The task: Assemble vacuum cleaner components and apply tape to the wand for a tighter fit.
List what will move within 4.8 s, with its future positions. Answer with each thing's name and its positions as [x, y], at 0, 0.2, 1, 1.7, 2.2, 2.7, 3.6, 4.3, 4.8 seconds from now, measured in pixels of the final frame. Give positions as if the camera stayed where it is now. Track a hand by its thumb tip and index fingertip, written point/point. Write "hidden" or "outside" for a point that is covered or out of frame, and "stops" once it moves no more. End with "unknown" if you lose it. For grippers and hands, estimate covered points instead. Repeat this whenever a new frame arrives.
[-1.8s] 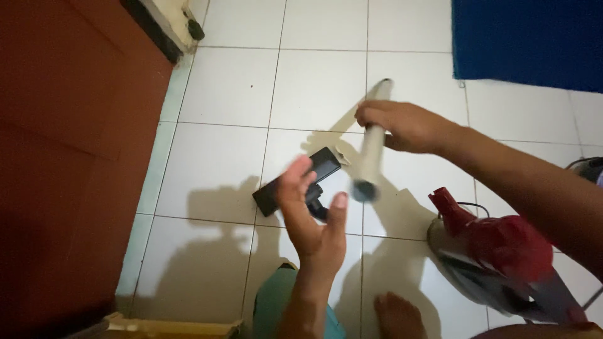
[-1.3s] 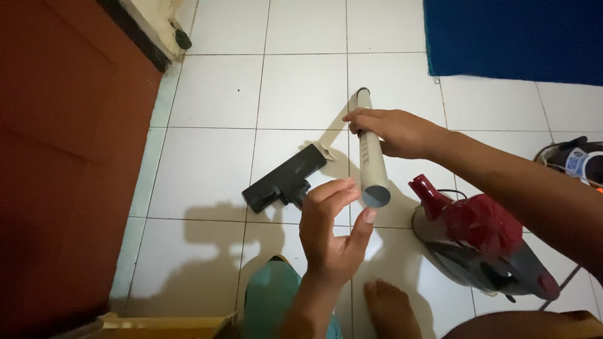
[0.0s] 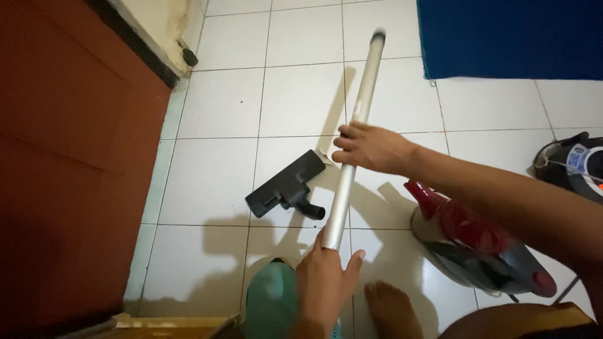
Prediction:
silver telescopic vacuum wand: [355, 137] [365, 111] [378, 105] [381, 107] [387, 102] [387, 98] [389, 97] [379, 90] [391, 108]
left hand: [362, 255]/[330, 226] [363, 245]/[338, 214] [366, 244]/[343, 215] [376, 234]/[350, 210] [381, 232]/[350, 194] [377, 229]/[359, 222] [389, 233]/[367, 210] [328, 186]/[340, 183] [317, 190]/[340, 186]
right hand: [351, 160]/[339, 155] [360, 145]/[354, 142] [373, 130]/[359, 132] [377, 130]/[362, 129] [386, 123]/[368, 122] [387, 117]/[376, 118] [390, 117]/[380, 115] [380, 117]/[367, 114] [395, 59]/[415, 28]

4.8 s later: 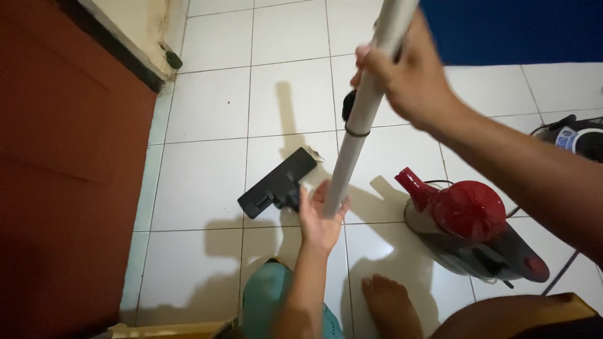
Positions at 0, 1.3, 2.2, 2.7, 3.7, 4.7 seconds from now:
silver telescopic vacuum wand: [366, 104] [349, 106] [377, 88] [365, 120] [365, 116] [395, 87]
left hand: [302, 190]/[324, 184] [291, 189]/[324, 180] [311, 183]/[323, 175] [304, 182]/[306, 177] [311, 188]/[315, 185] [338, 194]/[332, 170]
right hand: [361, 55]/[379, 22] [335, 91]/[346, 70] [379, 52]/[397, 35] [349, 125]/[360, 106] [354, 119]/[361, 108] [423, 32]/[412, 46]

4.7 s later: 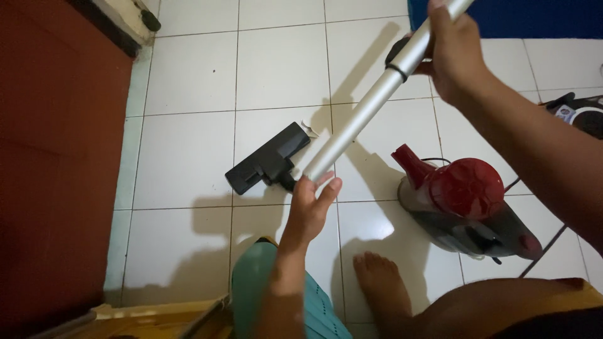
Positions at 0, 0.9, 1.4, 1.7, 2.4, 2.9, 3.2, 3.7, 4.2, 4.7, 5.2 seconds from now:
silver telescopic vacuum wand: [403, 64] [418, 60] [381, 102] [384, 121] [393, 110] [408, 96] [376, 92] [388, 90] [391, 85] [382, 82] [409, 52]
left hand: [336, 179]/[329, 153] [353, 187]/[370, 166] [362, 182]/[344, 160] [377, 187]/[364, 187] [396, 206]/[380, 200] [401, 203]/[385, 208] [397, 185]/[382, 175] [389, 182]/[395, 156] [427, 179]/[401, 147] [414, 149]/[388, 112] [398, 175]/[369, 147]
right hand: [438, 2]/[423, 19] outside/[435, 7] [385, 46]/[394, 43] [382, 53]/[391, 58] [371, 86]/[367, 109] [394, 64]/[386, 90] [348, 120]/[348, 136] [390, 59]/[363, 108] [398, 57]/[366, 106] [393, 67]/[367, 111] [411, 42]/[379, 80]

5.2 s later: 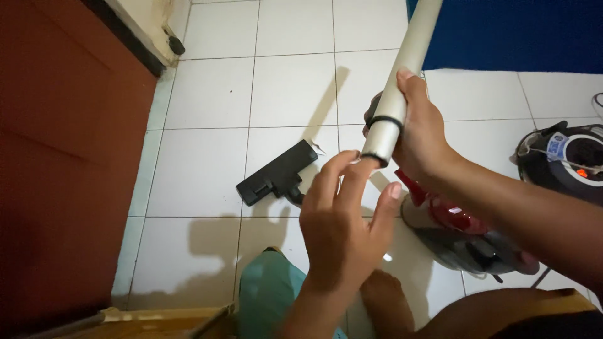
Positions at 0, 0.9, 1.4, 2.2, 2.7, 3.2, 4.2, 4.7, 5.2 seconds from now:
silver telescopic vacuum wand: [403, 80] [401, 79] [402, 78] [253, 183] [268, 183] [258, 176] [257, 144] [258, 159] [249, 156]
left hand: [396, 189]/[369, 163] [393, 188]/[368, 183] [353, 194]/[342, 189] [247, 176]/[261, 180] [272, 175]/[286, 181] [270, 173]/[277, 175] [275, 139]/[274, 141] [274, 154]/[281, 157] [273, 151]/[279, 156]
right hand: [406, 71]/[378, 104] [377, 118]/[369, 133] [393, 85]/[391, 114] [323, 241]/[306, 208] [346, 221]/[348, 218] [338, 229]/[351, 225] [344, 193]/[340, 191] [288, 229]/[256, 200] outside

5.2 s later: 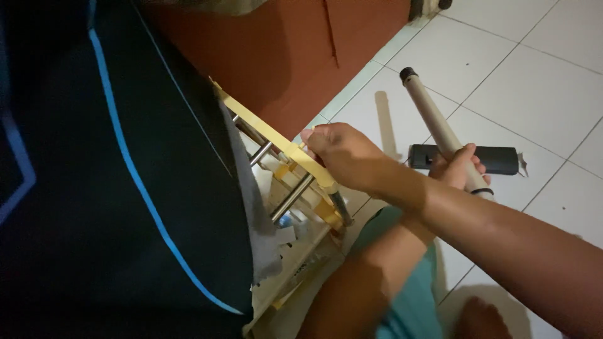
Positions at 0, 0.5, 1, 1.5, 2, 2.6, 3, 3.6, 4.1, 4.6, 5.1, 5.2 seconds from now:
silver telescopic vacuum wand: [445, 135] [443, 134] [448, 128] [451, 137] [449, 139] [456, 135] [444, 133] [441, 127] [448, 133] [437, 138] [460, 144] [464, 146]
small yellow plastic hook: [305, 141] [323, 129] hidden hidden hidden hidden hidden hidden hidden [339, 146] [528, 153] [561, 161]
left hand: [473, 144]/[472, 153] [472, 147]/[464, 151] [476, 147]/[472, 155] [475, 149]/[469, 157] [474, 151]/[466, 156] [479, 150]/[472, 155] [468, 151]/[463, 163] [469, 152]/[459, 155] [466, 160]/[463, 147] [458, 166]/[466, 149] [467, 138]/[490, 148] [464, 137]/[484, 150]
right hand: [303, 135]/[310, 160] [307, 129]/[320, 152] [299, 153]/[322, 153] [298, 154]/[321, 162] [291, 149]/[328, 163] [310, 158]/[307, 153] [309, 165]/[309, 159] [312, 165]/[313, 157] [315, 156]/[311, 146] [341, 145]/[348, 143] [513, 163]/[496, 166] [540, 173]/[522, 170]

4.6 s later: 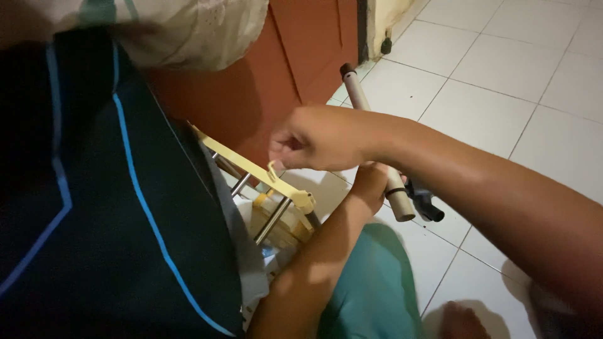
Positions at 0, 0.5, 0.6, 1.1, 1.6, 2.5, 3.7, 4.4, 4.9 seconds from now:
silver telescopic vacuum wand: [374, 151] [390, 154] [393, 155] [402, 168] [394, 161] [397, 147] [419, 109] [441, 105] [440, 85]
small yellow plastic hook: [272, 171] [416, 162] [442, 164] [472, 211] [448, 204] hidden hidden hidden hidden
left hand: [396, 173]/[400, 157] [393, 147]/[415, 154] [391, 147]/[410, 156] [394, 152]/[412, 165] [387, 150]/[409, 165] [391, 140]/[406, 147] [426, 99]/[424, 109] [439, 97]/[434, 109] [443, 80]/[435, 90]
right hand: [277, 169]/[286, 167] [423, 165]/[413, 169] [446, 171]/[434, 170] [490, 210]/[484, 200] [449, 219]/[458, 206] [448, 206]/[447, 190] [461, 207]/[479, 193] [483, 207]/[488, 184] [480, 205]/[484, 171]

